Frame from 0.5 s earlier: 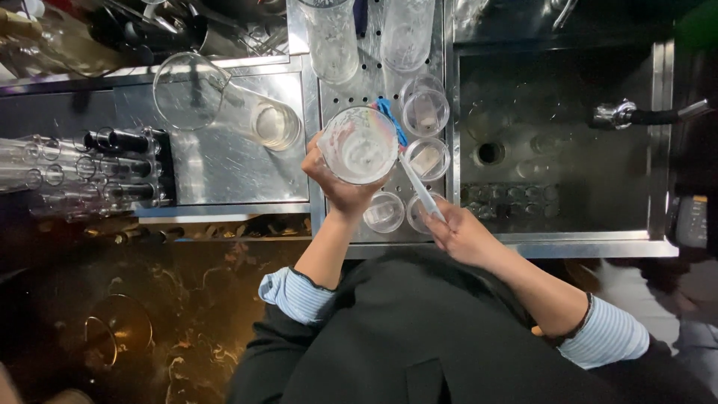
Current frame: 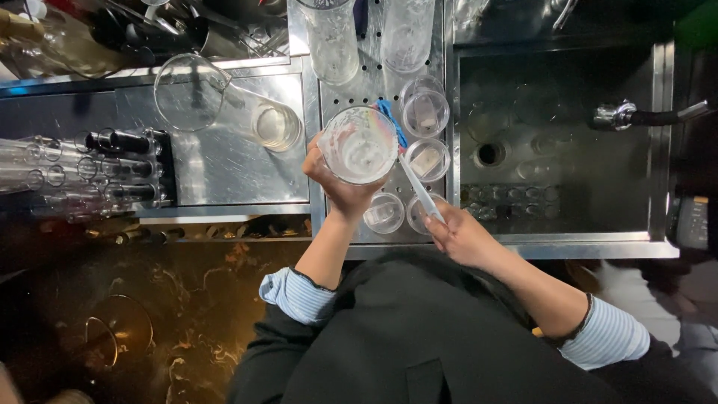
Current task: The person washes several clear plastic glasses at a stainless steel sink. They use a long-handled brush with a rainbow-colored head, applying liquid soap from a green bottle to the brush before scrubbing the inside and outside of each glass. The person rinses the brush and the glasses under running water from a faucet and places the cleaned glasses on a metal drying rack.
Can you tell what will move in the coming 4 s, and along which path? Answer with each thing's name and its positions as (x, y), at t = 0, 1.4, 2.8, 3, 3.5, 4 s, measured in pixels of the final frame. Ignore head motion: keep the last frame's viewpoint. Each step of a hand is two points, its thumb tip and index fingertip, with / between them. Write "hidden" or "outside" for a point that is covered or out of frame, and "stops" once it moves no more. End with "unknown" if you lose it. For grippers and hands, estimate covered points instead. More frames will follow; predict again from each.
clear plastic pitcher-style glass: (359, 146) (369, 145) (355, 164) (360, 171) (364, 169) (370, 163)
left hand: (394, 164)/(329, 143) (401, 165)/(346, 127) (383, 194)/(349, 143) (381, 180)/(324, 142) (402, 185)/(353, 135) (377, 185)/(337, 122)
right hand: (426, 217)/(425, 230) (435, 218)/(426, 222) (432, 221)/(427, 224) (430, 219)/(430, 225) (432, 214)/(431, 219) (442, 215)/(444, 219)

